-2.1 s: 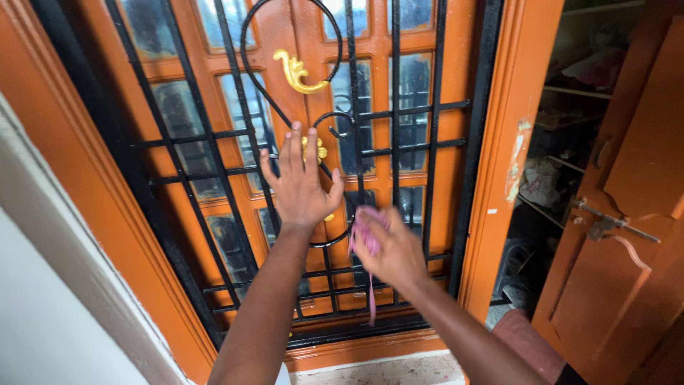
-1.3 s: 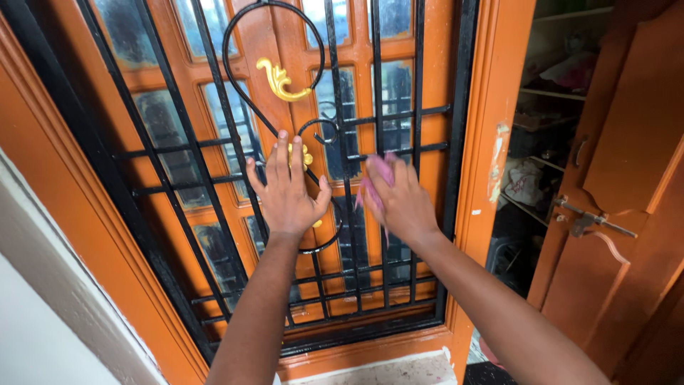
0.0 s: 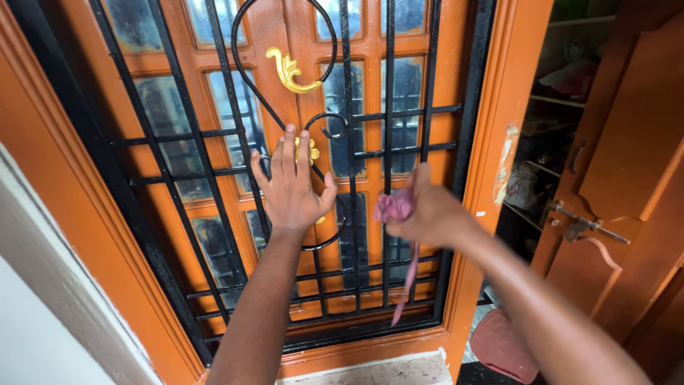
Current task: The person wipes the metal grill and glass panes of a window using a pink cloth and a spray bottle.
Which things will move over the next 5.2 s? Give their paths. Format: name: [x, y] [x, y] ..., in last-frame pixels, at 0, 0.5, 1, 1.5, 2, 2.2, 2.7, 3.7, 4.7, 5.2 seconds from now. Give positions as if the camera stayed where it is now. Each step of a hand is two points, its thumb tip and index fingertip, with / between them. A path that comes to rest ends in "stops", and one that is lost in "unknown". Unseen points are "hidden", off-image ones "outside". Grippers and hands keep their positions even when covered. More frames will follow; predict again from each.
pink cloth: [395, 207] [390, 126] [377, 120] [385, 204] [380, 116] [383, 146] [391, 170] [394, 193] [428, 151] [431, 186]
left hand: [325, 173]/[301, 133] [323, 171]/[299, 131] [320, 171]/[296, 130] [323, 171]/[300, 131] [324, 172]/[301, 130] [323, 173]/[300, 131] [327, 172]/[304, 131] [337, 175]/[307, 129] [340, 178]/[311, 128] [361, 173]/[306, 138]
right hand: [391, 221]/[409, 181] [371, 141]/[382, 119] [366, 137]/[368, 110] [368, 219]/[377, 193] [368, 122]/[375, 104] [370, 163]/[370, 145] [378, 173]/[398, 161] [394, 206]/[392, 179] [423, 171]/[421, 143] [418, 199]/[412, 170]

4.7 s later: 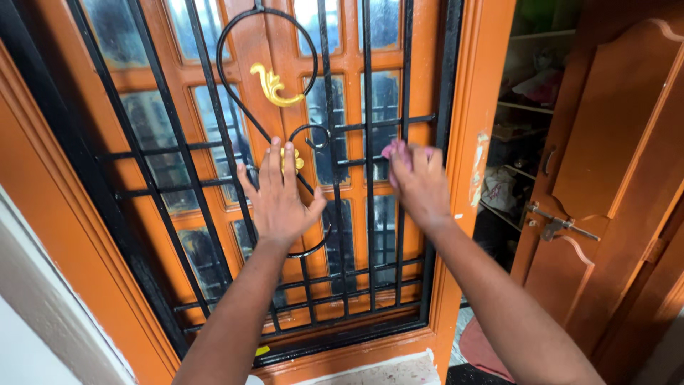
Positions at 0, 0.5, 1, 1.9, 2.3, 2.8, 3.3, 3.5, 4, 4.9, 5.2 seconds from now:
pink cloth: [400, 157] [403, 190] [398, 119] [438, 106] [422, 165] [413, 113] [378, 125] [374, 132] [358, 125] [301, 124] [319, 179]
left hand: [317, 187]/[285, 142] [337, 182]/[282, 151] [341, 182]/[286, 149] [342, 183]/[287, 149] [340, 185]/[285, 150] [337, 183]/[282, 152] [335, 185]/[279, 152] [337, 185]/[281, 153] [336, 193]/[285, 154] [266, 244]/[263, 200] [216, 241]/[189, 189]
right hand: [396, 177]/[392, 151] [393, 203]/[385, 177] [389, 129]/[395, 106] [411, 117]/[431, 90] [414, 179]/[426, 155] [397, 114]/[411, 92] [365, 151]/[372, 116] [359, 139]/[375, 108] [351, 147]/[353, 107] [288, 144]/[284, 101] [320, 194]/[316, 155]

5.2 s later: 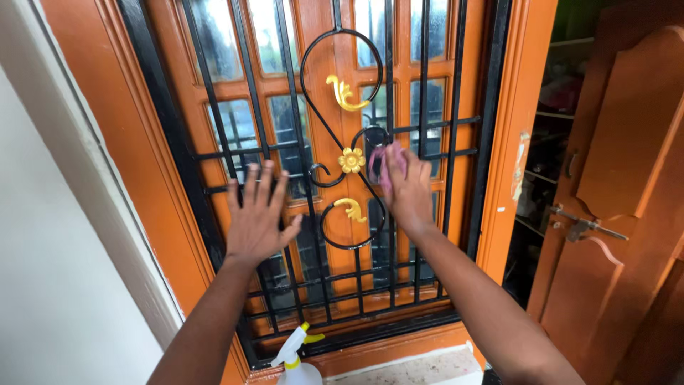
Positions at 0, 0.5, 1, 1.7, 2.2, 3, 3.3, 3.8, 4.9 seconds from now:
pink cloth: [387, 166] [381, 118] [383, 163] [340, 170] [266, 135] [266, 187] [231, 142] [235, 179] [153, 118]
left hand: [302, 215]/[283, 170] [288, 210]/[274, 172] [279, 213]/[270, 173] [278, 214]/[264, 174] [277, 213]/[262, 177] [199, 216]/[190, 176] [192, 219]/[183, 178] [191, 218]/[184, 178] [174, 213]/[150, 171]
right hand: [385, 180]/[387, 145] [360, 139]/[374, 100] [373, 183]/[378, 149] [327, 188]/[321, 159] [253, 156]/[250, 121] [248, 196]/[261, 171] [195, 167]/[201, 124] [225, 193]/[222, 153] [146, 140]/[145, 98]

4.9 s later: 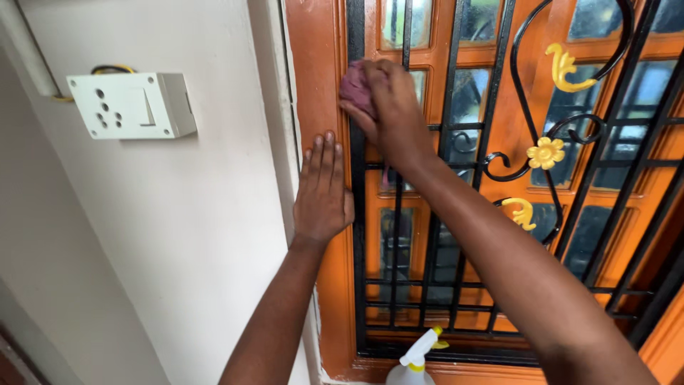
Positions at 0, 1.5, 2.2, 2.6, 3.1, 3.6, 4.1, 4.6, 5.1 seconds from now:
pink cloth: [362, 88] [417, 149] [431, 182] [445, 172] [438, 151] [493, 125] [477, 155] [491, 176] [478, 164]
left hand: [341, 191]/[334, 144] [346, 187]/[334, 146] [353, 186]/[337, 142] [407, 190]/[380, 139] [407, 193]/[367, 161] stops
right hand: [345, 111]/[364, 65] [411, 169]/[407, 145] [426, 200]/[420, 175] [433, 182]/[432, 160] [431, 170]/[426, 139] [472, 142]/[476, 111] [469, 173]/[467, 143] [477, 192]/[477, 148] [462, 189]/[465, 154]

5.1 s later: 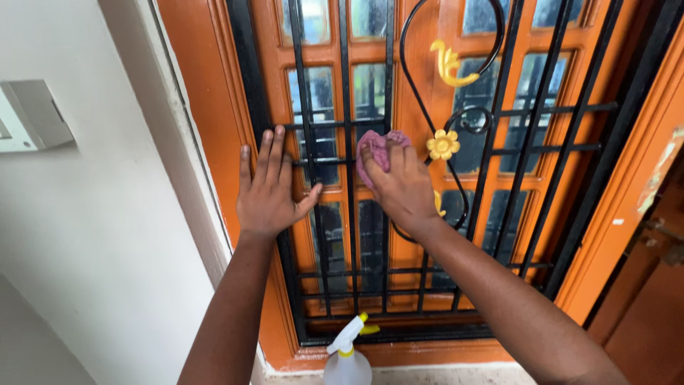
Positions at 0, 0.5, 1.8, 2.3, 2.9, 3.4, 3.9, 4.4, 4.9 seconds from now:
pink cloth: [379, 154] [392, 252] [447, 147] [487, 113] [490, 208] [513, 103] [499, 123] [516, 118] [483, 170]
left hand: [319, 184]/[281, 155] [321, 183]/[283, 154] [323, 181]/[284, 156] [324, 181]/[285, 154] [322, 186]/[281, 144] [433, 175]/[381, 117] [423, 169]/[379, 119] [400, 168]/[382, 117] [396, 172]/[381, 121]
right hand: [369, 179]/[364, 145] [385, 270]/[373, 238] [434, 166]/[433, 133] [455, 140]/[476, 96] [474, 212]/[486, 174] [480, 118]/[509, 81] [478, 138]/[504, 107] [484, 132]/[514, 105] [471, 183]/[481, 151]

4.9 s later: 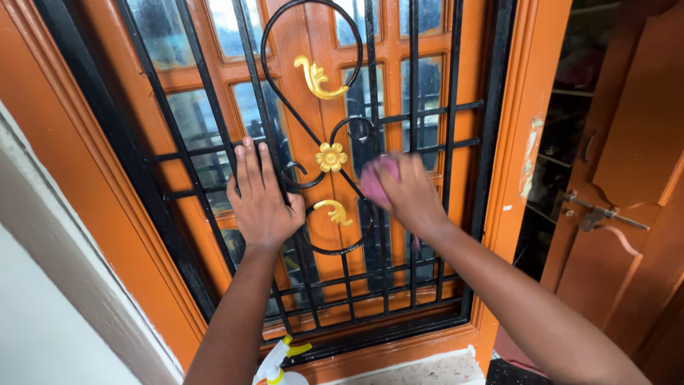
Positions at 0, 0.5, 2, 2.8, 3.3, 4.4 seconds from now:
pink cloth: [379, 179] [413, 68] [447, 191] [477, 112] [472, 135] [442, 123]
left hand: [289, 194]/[259, 145] [287, 191]/[262, 151] [291, 193]/[272, 178] stops
right hand: [372, 192]/[373, 161] [390, 86]/[411, 47] [439, 206]/[449, 177] [458, 126]/[484, 101] [459, 149]/[480, 127] [425, 135]/[447, 104]

